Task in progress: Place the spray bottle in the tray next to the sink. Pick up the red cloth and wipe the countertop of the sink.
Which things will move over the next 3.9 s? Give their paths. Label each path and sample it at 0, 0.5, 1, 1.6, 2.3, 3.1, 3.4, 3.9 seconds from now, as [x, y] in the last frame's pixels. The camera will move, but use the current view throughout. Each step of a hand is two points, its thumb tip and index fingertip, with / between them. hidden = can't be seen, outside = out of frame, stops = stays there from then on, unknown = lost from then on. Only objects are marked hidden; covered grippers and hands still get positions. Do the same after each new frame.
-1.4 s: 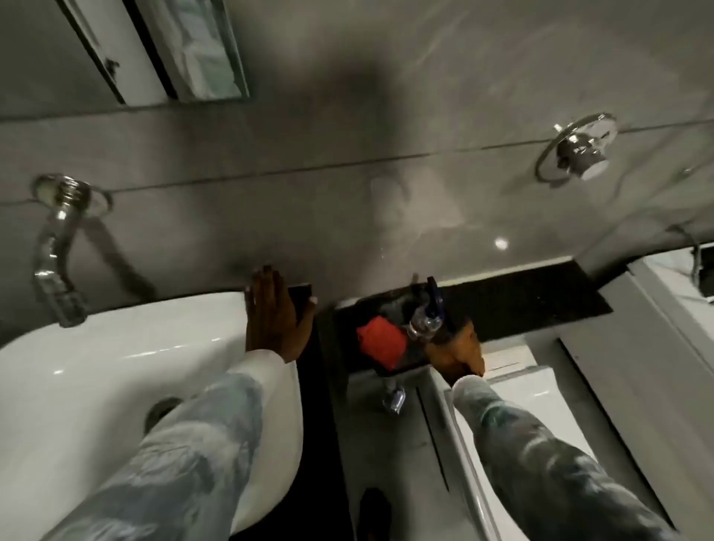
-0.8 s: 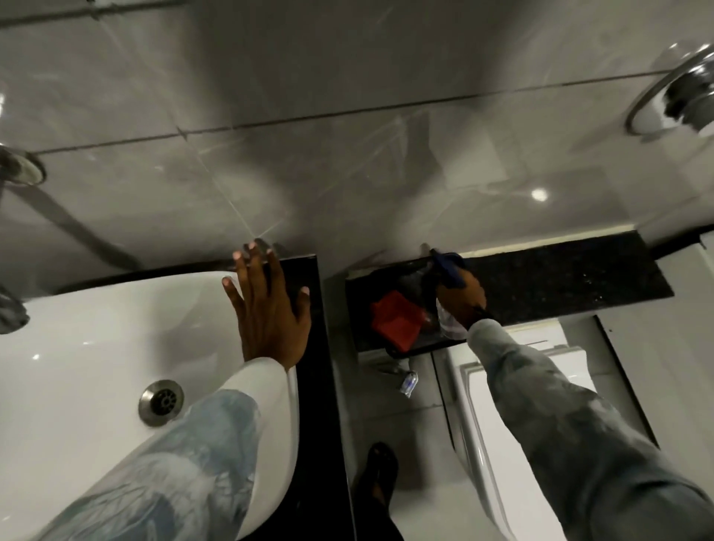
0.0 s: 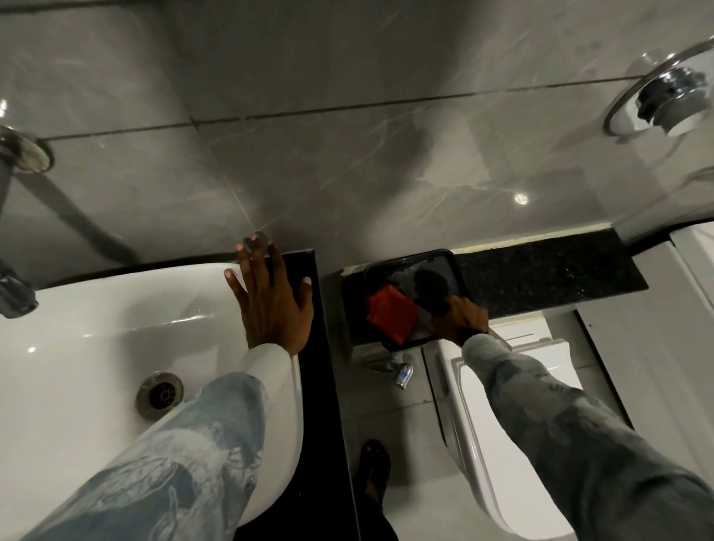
clear spray bottle with blue trigger: [444, 303] [450, 308] [451, 283] stops
red folded cloth: [392, 313] [392, 313] [392, 313] [397, 314] [418, 355] outside outside [303, 532]
left hand: [305, 278]/[269, 243] [304, 277]/[269, 243] [304, 280]/[277, 242] [385, 302]/[373, 293] [408, 346]/[395, 340] outside outside outside/[304, 508]
right hand: [426, 310]/[440, 315] [432, 300]/[443, 297] [445, 276]/[454, 268] [406, 323]/[412, 330] [430, 358]/[437, 364] outside [330, 471]/[342, 450] [258, 424]/[252, 367]

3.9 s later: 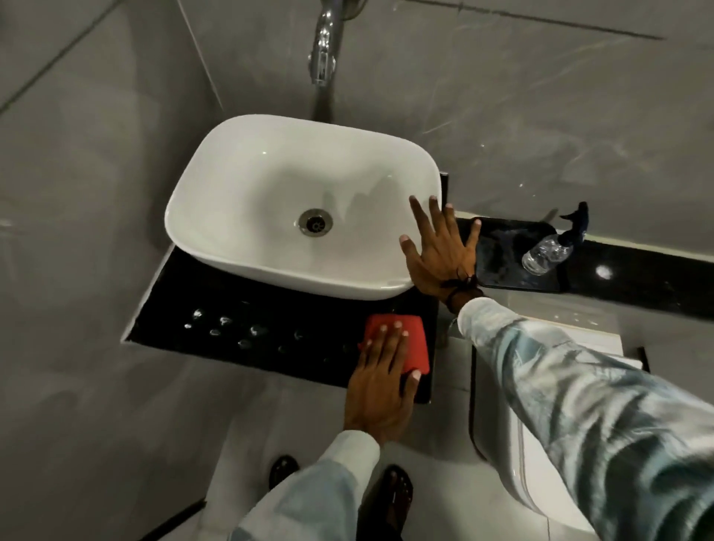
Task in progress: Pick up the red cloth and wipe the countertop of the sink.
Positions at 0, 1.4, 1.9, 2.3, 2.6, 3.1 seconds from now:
red folded cloth: [397, 344] [276, 346] [202, 322] [147, 343] [176, 321] [275, 344]
left hand: [411, 371]/[400, 332] [279, 366]/[286, 331] [210, 341]/[208, 315] [172, 354]/[151, 334] [199, 331]/[185, 313] [261, 360]/[250, 355]
right hand: [405, 238]/[415, 197] [332, 240]/[365, 204] [334, 238]/[371, 206] [338, 238]/[376, 207] [337, 240]/[374, 207] [313, 297]/[333, 291]

